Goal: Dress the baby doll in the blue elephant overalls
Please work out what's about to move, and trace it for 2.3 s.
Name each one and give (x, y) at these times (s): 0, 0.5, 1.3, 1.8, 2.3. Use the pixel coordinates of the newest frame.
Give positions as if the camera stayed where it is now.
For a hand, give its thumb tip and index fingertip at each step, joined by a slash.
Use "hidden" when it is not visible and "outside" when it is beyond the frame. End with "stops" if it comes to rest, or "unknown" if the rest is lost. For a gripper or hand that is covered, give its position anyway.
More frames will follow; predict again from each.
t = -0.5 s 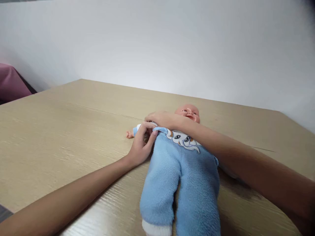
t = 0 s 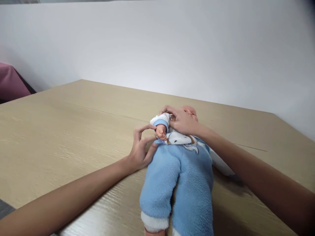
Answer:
left hand: (155, 143)/(158, 137) (151, 127)/(150, 129) unknown
right hand: (170, 122)/(160, 116) (165, 122)/(161, 120) (182, 126)/(184, 127) (184, 126)/(187, 127) (183, 127)/(183, 127)

